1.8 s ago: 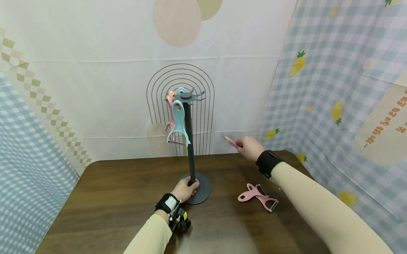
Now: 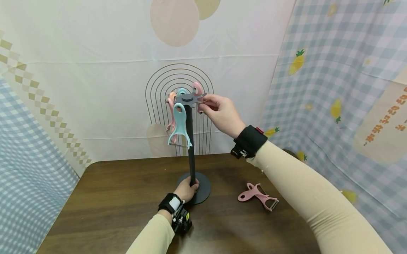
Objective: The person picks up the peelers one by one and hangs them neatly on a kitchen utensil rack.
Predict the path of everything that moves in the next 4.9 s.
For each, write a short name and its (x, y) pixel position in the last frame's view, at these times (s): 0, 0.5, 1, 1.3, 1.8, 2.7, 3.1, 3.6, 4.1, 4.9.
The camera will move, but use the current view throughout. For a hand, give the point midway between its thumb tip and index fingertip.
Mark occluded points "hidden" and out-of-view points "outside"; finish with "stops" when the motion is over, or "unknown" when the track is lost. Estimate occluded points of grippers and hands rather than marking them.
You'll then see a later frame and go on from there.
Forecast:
pink peeler: (199, 99) (198, 100) (197, 103) (197, 105) (196, 111) stops
pink peeler: (251, 193) (251, 193) (251, 193) (251, 193) (251, 193) (251, 193) (251, 193) (246, 193) (239, 171) (232, 150)
right hand: (201, 105) (200, 106) (199, 106) (200, 106) (204, 110) (233, 186) (248, 194) (250, 192) (242, 173) (230, 149)

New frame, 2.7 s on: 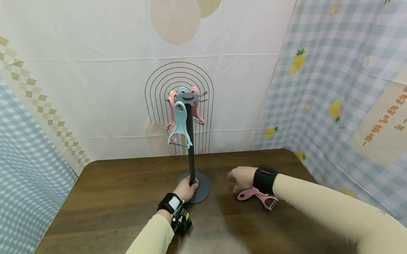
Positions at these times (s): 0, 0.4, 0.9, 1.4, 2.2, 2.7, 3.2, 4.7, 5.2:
pink peeler: (250, 193) (250, 193) (245, 192) (239, 170) (232, 149) (228, 160) (231, 162) (211, 101) (204, 106)
right hand: (232, 185) (247, 193) (249, 191) (242, 172) (230, 148) (227, 159) (230, 159) (215, 105) (207, 111)

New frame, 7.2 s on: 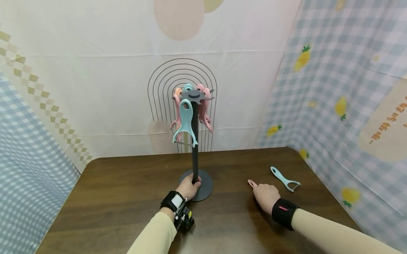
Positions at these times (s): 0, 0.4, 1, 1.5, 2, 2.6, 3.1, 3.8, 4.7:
pink peeler: (254, 186) (247, 178) (233, 144) (224, 112) (221, 109) (218, 109) (212, 111) (206, 117) (206, 117)
right hand: (260, 191) (253, 181) (234, 147) (227, 118) (223, 115) (220, 114) (214, 117) (218, 114) (271, 162)

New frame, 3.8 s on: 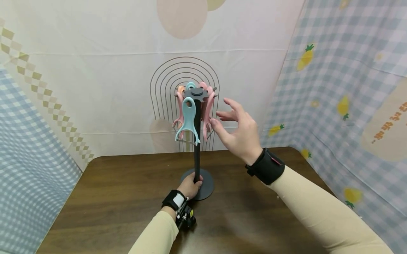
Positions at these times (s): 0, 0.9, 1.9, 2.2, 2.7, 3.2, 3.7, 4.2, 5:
light blue peeler: (286, 179) (286, 179) (283, 179) (282, 179) (278, 179) (273, 178) (255, 163) (243, 146) (224, 130)
right hand: (221, 112) (272, 161) (284, 177) (283, 178) (279, 178) (272, 173) (257, 159) (246, 142) (228, 124)

